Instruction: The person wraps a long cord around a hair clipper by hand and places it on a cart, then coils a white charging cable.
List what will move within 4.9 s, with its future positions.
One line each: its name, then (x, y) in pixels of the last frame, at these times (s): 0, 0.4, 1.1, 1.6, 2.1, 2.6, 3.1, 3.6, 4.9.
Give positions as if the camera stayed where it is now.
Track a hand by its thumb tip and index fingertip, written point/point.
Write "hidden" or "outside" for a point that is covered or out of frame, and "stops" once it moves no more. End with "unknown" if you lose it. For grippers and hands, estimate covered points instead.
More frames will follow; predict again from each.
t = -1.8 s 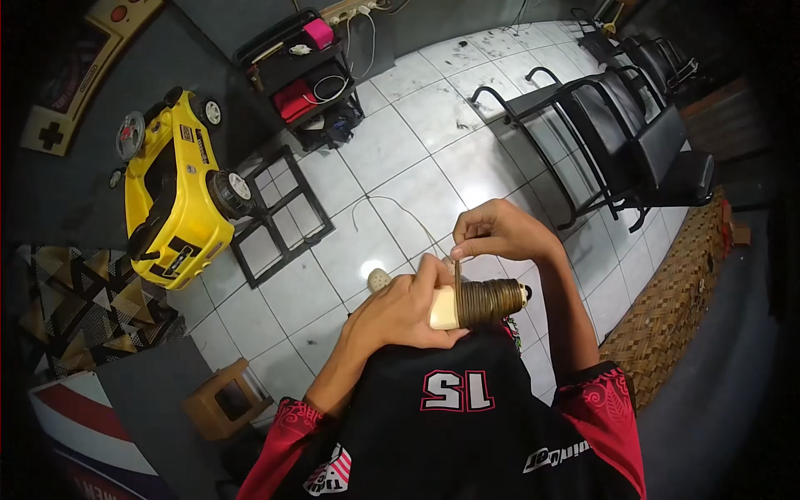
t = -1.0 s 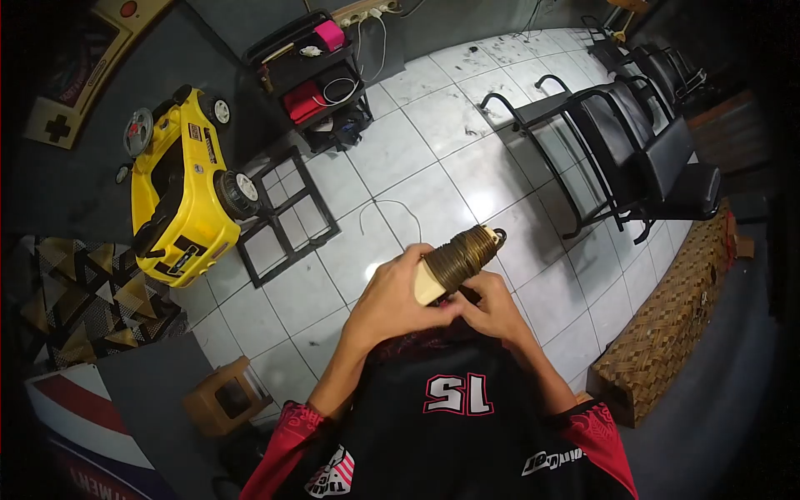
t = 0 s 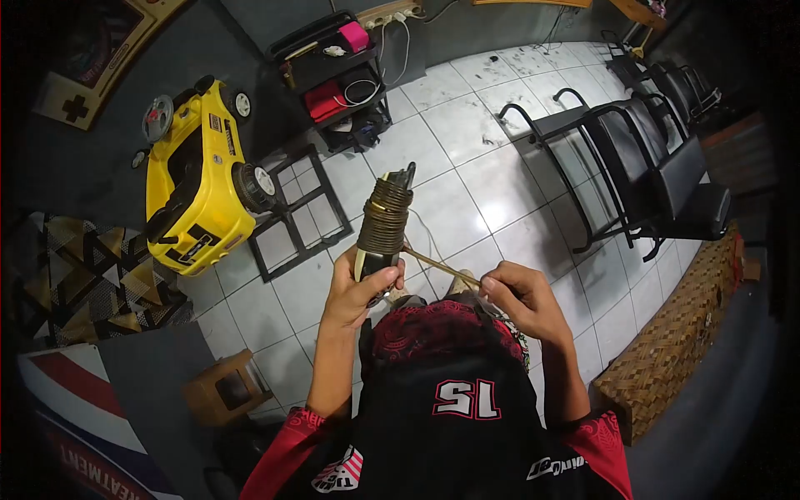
cream hair clipper with brown cord: (384, 230) (439, 246) (489, 323) (487, 332) (473, 257) (459, 240) (477, 254) (439, 231) (505, 323)
left hand: (396, 271)/(398, 243) (443, 286)/(424, 248) (469, 349)/(463, 271) (464, 361)/(461, 255) (468, 300)/(445, 251) (470, 281)/(435, 256) (483, 292)/(450, 242) (444, 274)/(430, 242) (488, 348)/(483, 278)
right hand: (485, 284)/(484, 287) (456, 302)/(452, 307) (471, 277)/(474, 262) (458, 288)/(449, 284) (460, 287)/(454, 273) (461, 279)/(460, 268) (468, 280)/(464, 270) (458, 272)/(465, 265) (496, 301)/(495, 296)

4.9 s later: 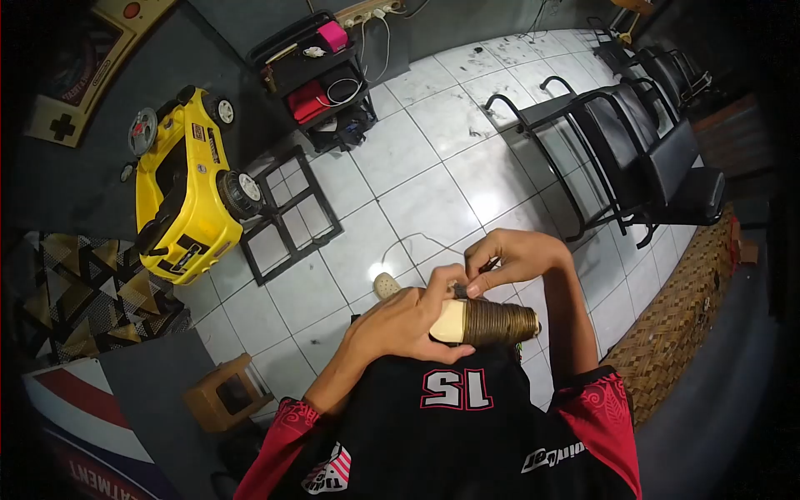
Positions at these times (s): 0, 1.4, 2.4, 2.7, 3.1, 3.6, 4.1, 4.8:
cream hair clipper with brown cord: (484, 322) (407, 218) (449, 249) (439, 270) (468, 318) (453, 325) (482, 320) (394, 196)
left hand: (467, 348)/(459, 277) (408, 255)/(391, 224) (440, 291)/(422, 239) (440, 298)/(428, 251) (447, 345)/(453, 295) (432, 350)/(440, 297) (459, 356)/(466, 253) (390, 250)/(383, 209)
right hand: (474, 300)/(474, 294) (435, 273)/(439, 267) (440, 274)/(437, 297) (463, 280)/(456, 268) (471, 295)/(464, 296) (463, 283)/(466, 289) (465, 270)/(462, 276) (471, 265)/(476, 252)

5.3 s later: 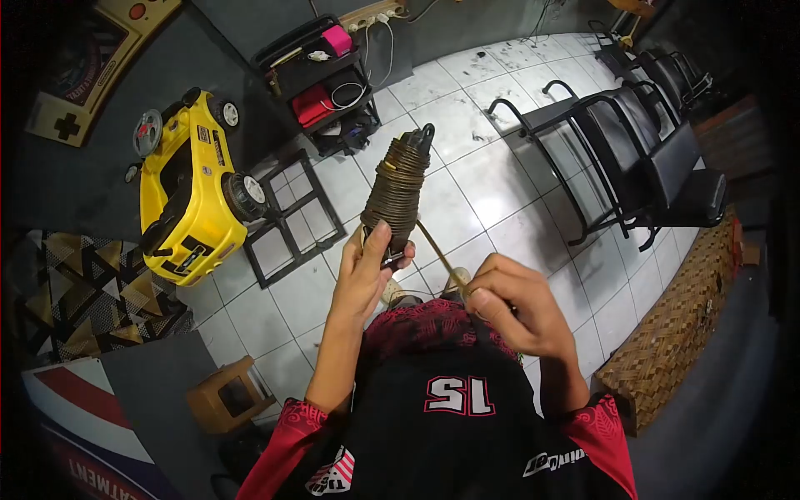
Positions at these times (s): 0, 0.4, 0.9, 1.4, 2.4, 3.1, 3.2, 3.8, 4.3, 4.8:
cream hair clipper with brown cord: (395, 197) (436, 224) (456, 247) (492, 322) (488, 313) (478, 285) (478, 286) (364, 224) (364, 236) (370, 278)
left hand: (383, 221)/(400, 221) (445, 284)/(416, 205) (453, 280)/(438, 225) (477, 350)/(475, 300) (477, 344)/(469, 272) (470, 321)/(457, 257) (469, 318)/(458, 260) (338, 239)/(362, 231) (353, 260)/(367, 243) (376, 304)/(357, 256)
right hand: (476, 291)/(474, 298) (452, 302)/(448, 314) (477, 285)/(477, 269) (494, 308)/(488, 304) (472, 273)/(462, 248) (449, 284)/(442, 258) (445, 279)/(436, 258) (447, 286)/(448, 290) (396, 308)/(399, 312) (374, 329)/(373, 309)

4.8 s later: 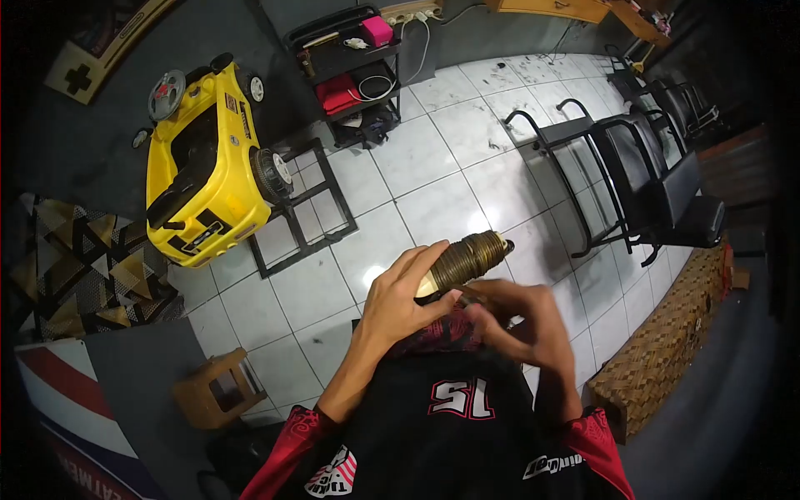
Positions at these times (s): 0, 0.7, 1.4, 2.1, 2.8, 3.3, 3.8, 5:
cream hair clipper with brown cord: (461, 264) (506, 281) (534, 123) (469, 73) (507, 78) (503, 82) (530, 138) (524, 131)
left hand: (456, 293)/(444, 241) (497, 306)/(494, 243) (539, 132)/(523, 96) (436, 77)/(459, 93) (508, 109)/(487, 68) (494, 117)/(487, 75) (520, 161)/(519, 129) (525, 137)/(514, 98)
right hand: (471, 316)/(468, 296) (497, 250)/(497, 253) (530, 140)/(525, 134) (534, 103)/(529, 112) (522, 91)/(517, 106) (520, 117)/(517, 93) (527, 100)/(525, 100) (508, 123)/(504, 118)

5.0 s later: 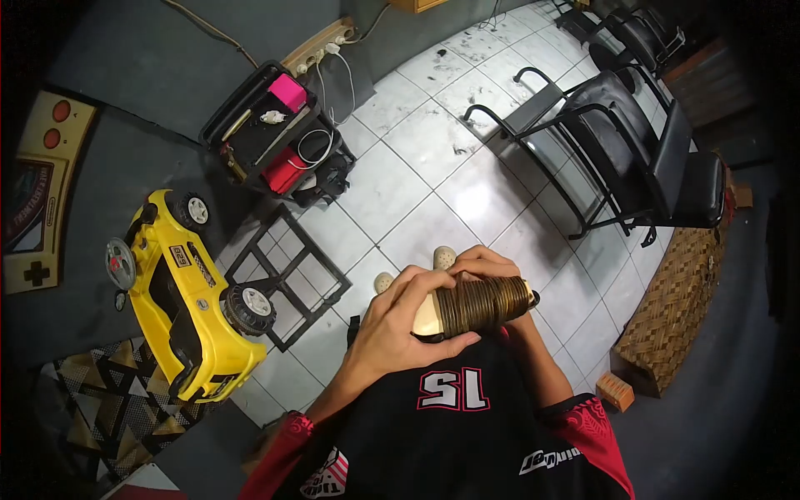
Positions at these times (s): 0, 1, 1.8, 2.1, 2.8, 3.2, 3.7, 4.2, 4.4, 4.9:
cream hair clipper with brown cord: (472, 307) (352, 231) (437, 245) (455, 264) (476, 325) (470, 339) (477, 300) (465, 288) (451, 268) (379, 238)
left hand: (471, 337)/(453, 281) (325, 236)/(350, 227) (431, 267)/(403, 229) (447, 296)/(435, 242) (470, 345)/(470, 298) (462, 360)/(468, 311) (470, 321)/(456, 274) (462, 311)/(458, 260) (448, 288)/(434, 249) (346, 252)/(385, 237)
right hand: (456, 279)/(450, 272) (462, 288)/(462, 287) (448, 307)/(439, 314) (449, 310)/(441, 321) (477, 271)/(475, 254) (479, 286)/(479, 292) (470, 261)/(466, 267) (452, 274)/(453, 267) (451, 274)/(452, 269) (494, 265)/(493, 278)

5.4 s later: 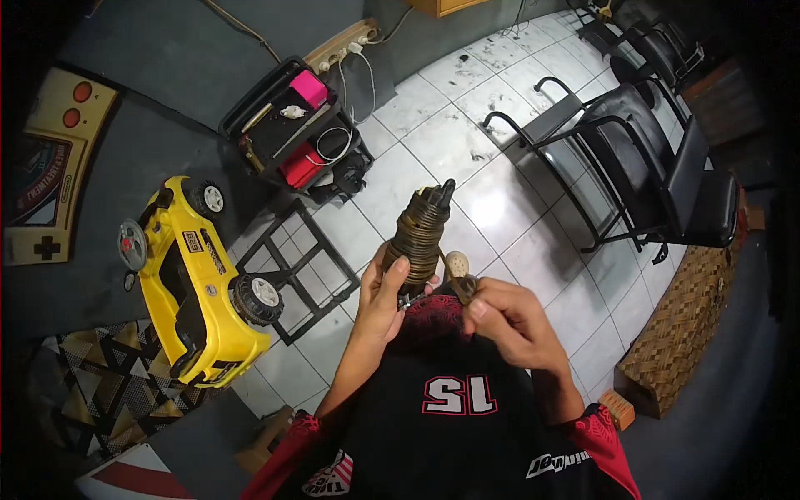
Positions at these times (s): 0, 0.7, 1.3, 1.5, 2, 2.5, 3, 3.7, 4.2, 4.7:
cream hair clipper with brown cord: (419, 244) (465, 270) (469, 331) (465, 326) (477, 320) (472, 305) (432, 262) (418, 273) (411, 272) (420, 286)
left hand: (404, 258)/(418, 246) (464, 292)/(448, 249) (462, 347)/(456, 313) (460, 348)/(456, 311) (471, 350)/(475, 285) (464, 330)/(460, 277) (427, 282)/(416, 249) (394, 282)/(437, 264) (377, 266)/(421, 253) (394, 272)/(420, 265)
right hand: (474, 304)/(471, 328) (457, 402)/(434, 345) (472, 311)/(453, 307) (473, 298)/(456, 289) (470, 291)/(468, 283) (468, 289)/(463, 276) (459, 274)/(461, 284) (445, 297)/(445, 300) (458, 299)/(460, 306) (468, 316)/(465, 320)

